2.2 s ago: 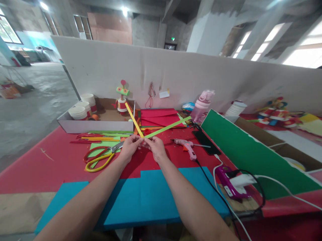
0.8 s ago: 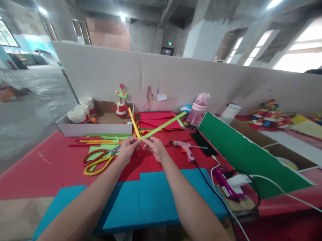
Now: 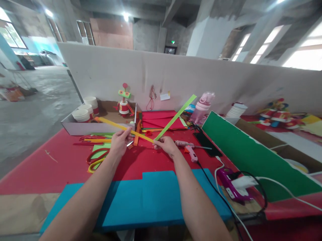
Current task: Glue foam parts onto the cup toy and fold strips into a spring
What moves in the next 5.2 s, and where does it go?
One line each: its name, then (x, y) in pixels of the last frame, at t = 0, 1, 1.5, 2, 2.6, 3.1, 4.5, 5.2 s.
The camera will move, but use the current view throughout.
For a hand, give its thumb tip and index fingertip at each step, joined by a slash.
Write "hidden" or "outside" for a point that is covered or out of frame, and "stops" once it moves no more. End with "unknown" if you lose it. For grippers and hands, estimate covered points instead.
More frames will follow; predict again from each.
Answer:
joined yellow and green paper strips: (154, 141) (147, 139) (144, 140) stops
left hand: (132, 129)/(132, 129) (147, 141)/(145, 143) (146, 140)/(144, 143) (147, 142)/(144, 144) (146, 141)/(143, 143) (146, 142)/(143, 144) (147, 141)/(144, 142) (146, 142)/(142, 144)
right hand: (151, 141)/(153, 143) (146, 138)/(147, 140) (146, 140)/(146, 143) stops

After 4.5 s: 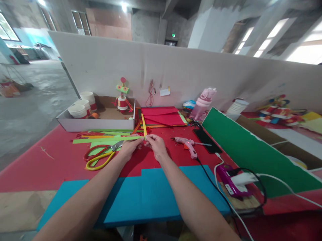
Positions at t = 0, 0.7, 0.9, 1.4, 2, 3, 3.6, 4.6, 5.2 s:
left hand: (146, 138)/(143, 139) (145, 139)/(141, 141) (145, 138)/(143, 143) (144, 137)/(143, 144) (143, 136)/(141, 140) (143, 137)/(141, 141) (144, 138)/(142, 141) (144, 137)/(142, 141) (141, 132)/(142, 142)

